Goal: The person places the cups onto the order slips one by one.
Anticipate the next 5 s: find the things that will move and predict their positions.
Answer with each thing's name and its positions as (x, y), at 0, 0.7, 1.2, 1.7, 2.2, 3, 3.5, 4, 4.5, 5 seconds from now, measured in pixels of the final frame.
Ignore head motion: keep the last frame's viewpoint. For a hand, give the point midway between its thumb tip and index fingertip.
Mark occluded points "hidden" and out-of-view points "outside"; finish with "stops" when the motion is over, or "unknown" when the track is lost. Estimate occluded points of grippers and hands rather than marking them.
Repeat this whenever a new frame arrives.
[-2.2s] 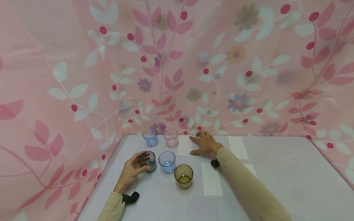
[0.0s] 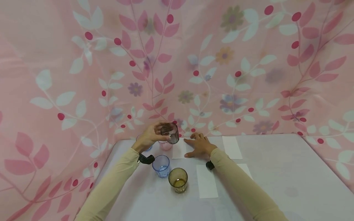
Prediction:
dark gray glass cup: (170, 133) (177, 138) (180, 141) stops
left hand: (169, 131) (177, 136) (180, 140) (181, 142) (181, 139) (178, 137) (175, 135) (164, 140) (159, 159) (162, 164)

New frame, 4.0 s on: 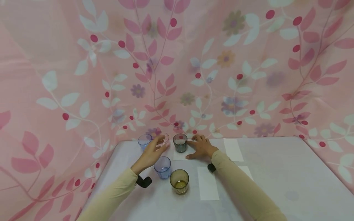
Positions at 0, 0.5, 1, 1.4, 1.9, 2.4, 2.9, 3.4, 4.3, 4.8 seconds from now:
blue glass cup: (163, 168) (163, 168) (162, 167) (163, 167) (163, 167) (163, 167) (162, 168) (163, 168) (159, 157) (167, 145)
left hand: (166, 141) (161, 160) (163, 165) (163, 166) (163, 166) (163, 166) (163, 167) (163, 167) (159, 156) (167, 144)
right hand: (185, 150) (185, 150) (185, 151) (187, 148) (205, 145) (207, 149) stops

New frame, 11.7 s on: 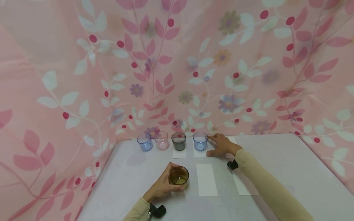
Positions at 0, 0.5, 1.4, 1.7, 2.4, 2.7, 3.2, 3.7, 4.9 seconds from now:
amber glass cup: (179, 178) (179, 178) (179, 178) (179, 178) (180, 177) (179, 176) (183, 169) (193, 157) (220, 136)
left hand: (181, 179) (181, 179) (181, 178) (181, 178) (181, 177) (181, 177) (185, 169) (195, 157) (222, 136)
right hand: (206, 146) (226, 141) (236, 147) stops

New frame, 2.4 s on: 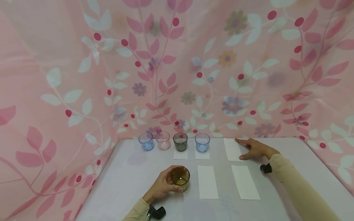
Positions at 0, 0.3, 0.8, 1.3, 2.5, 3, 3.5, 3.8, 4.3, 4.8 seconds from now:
amber glass cup: (180, 179) (180, 177) (184, 171) (195, 159) (223, 138) (228, 140) (233, 143) stops
left hand: (182, 179) (182, 178) (186, 170) (197, 159) (225, 138) (231, 138) (237, 140) stops

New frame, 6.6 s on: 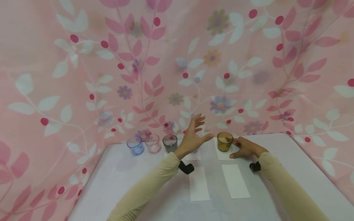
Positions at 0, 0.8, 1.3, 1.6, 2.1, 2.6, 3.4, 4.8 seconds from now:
blue glass cup: (136, 145) (136, 145) (135, 146) (136, 146) (135, 146) (135, 147) (132, 147) (194, 167)
left hand: (205, 124) (132, 137) (134, 143) (134, 143) (134, 143) (135, 144) (130, 143) (194, 167)
right hand: (230, 150) (232, 147) (234, 145) (239, 149) (218, 173) (203, 183) (202, 184) (203, 186)

